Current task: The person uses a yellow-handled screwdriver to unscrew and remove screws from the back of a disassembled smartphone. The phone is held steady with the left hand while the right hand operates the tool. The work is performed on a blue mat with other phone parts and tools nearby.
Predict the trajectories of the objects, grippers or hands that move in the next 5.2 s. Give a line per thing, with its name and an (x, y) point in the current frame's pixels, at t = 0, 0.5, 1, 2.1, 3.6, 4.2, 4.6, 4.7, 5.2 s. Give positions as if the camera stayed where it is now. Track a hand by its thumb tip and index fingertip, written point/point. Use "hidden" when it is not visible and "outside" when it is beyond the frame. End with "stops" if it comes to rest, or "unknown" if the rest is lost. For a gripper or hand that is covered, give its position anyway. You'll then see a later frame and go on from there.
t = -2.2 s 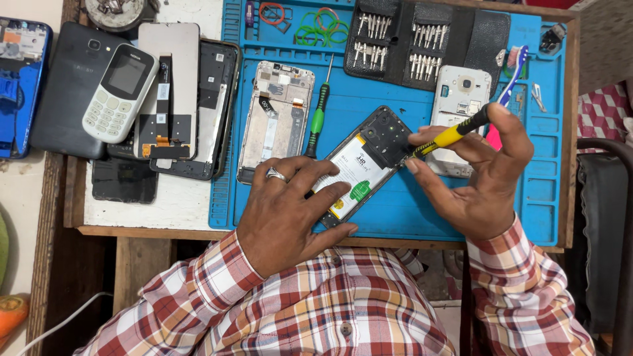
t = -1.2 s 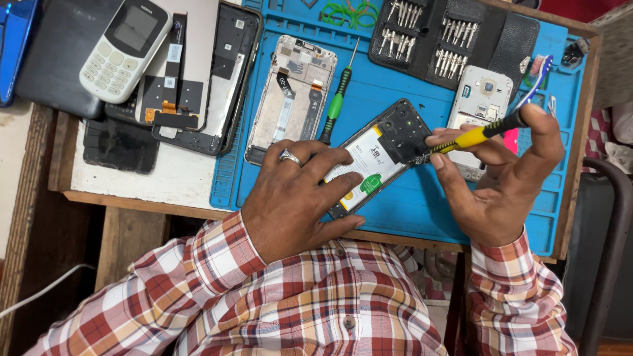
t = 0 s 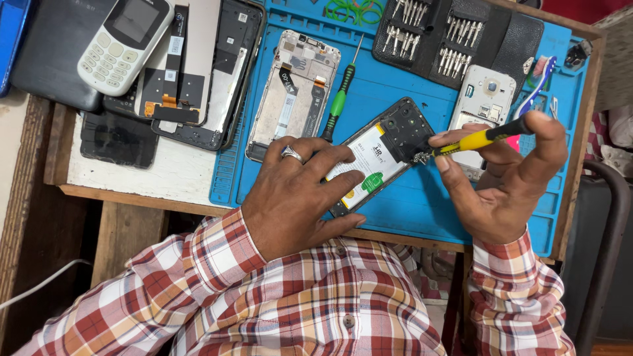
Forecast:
yellow and black screwdriver: (479, 139) (483, 135) (479, 139) (498, 134) (489, 134) stops
right hand: (440, 156)/(523, 121) (442, 153)/(530, 117) (441, 156)/(529, 120) (458, 151)/(559, 116) (452, 156)/(542, 119) (447, 152)/(544, 118) (444, 150)/(539, 122) stops

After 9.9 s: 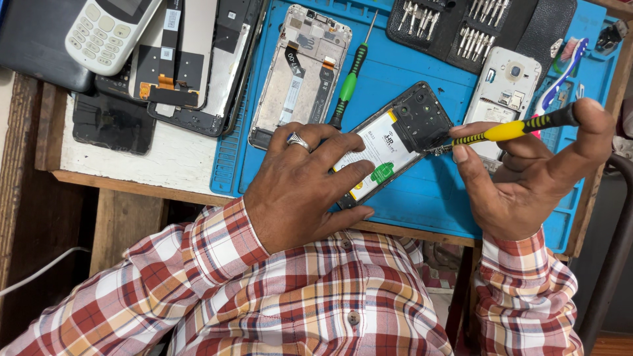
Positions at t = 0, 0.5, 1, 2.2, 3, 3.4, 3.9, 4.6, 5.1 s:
right hand: (460, 145)/(574, 111) (462, 147)/(575, 109) (459, 147)/(573, 117) (457, 149)/(570, 113) (454, 150)/(569, 107) (454, 148)/(571, 106) (456, 149)/(567, 112) (456, 150)/(560, 115) (455, 148)/(561, 111)

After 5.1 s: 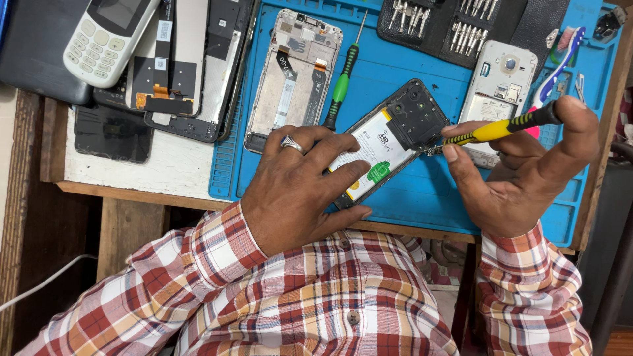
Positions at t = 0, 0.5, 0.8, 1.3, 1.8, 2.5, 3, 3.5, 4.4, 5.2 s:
yellow and black screwdriver: (494, 131) (515, 133) (495, 130) (503, 130) (497, 131) (512, 124) (500, 124) (500, 124) (500, 125) (507, 125)
right hand: (453, 145)/(556, 105) (462, 146)/(588, 123) (450, 145)/(555, 117) (458, 145)/(562, 123) (454, 146)/(553, 120) (462, 139)/(571, 119) (453, 143)/(564, 114) (454, 145)/(565, 112) (457, 145)/(569, 114) (464, 147)/(571, 123)

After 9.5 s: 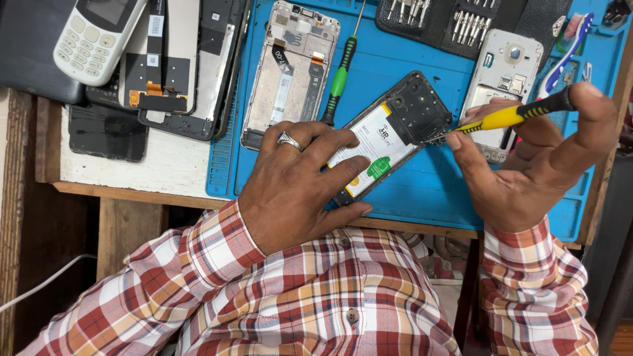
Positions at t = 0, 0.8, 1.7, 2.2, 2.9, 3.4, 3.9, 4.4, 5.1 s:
yellow and black screwdriver: (502, 118) (501, 119) (505, 114) (499, 119) (487, 114) (498, 128) (507, 130) (549, 123) (531, 119)
left hand: (365, 212)/(360, 167) (365, 213)/(359, 167) (365, 213)/(359, 167) (365, 214)/(360, 167) (368, 213)/(367, 176) (369, 214)/(364, 175) (371, 211)/(361, 170) (379, 221)/(365, 169) (381, 219)/(366, 160)
right hand: (455, 141)/(564, 106) (452, 139)/(568, 103) (452, 133)/(575, 95) (454, 135)/(563, 93) (453, 135)/(547, 76) (458, 147)/(556, 94) (464, 150)/(564, 100) (490, 144)/outside (486, 141)/(613, 78)

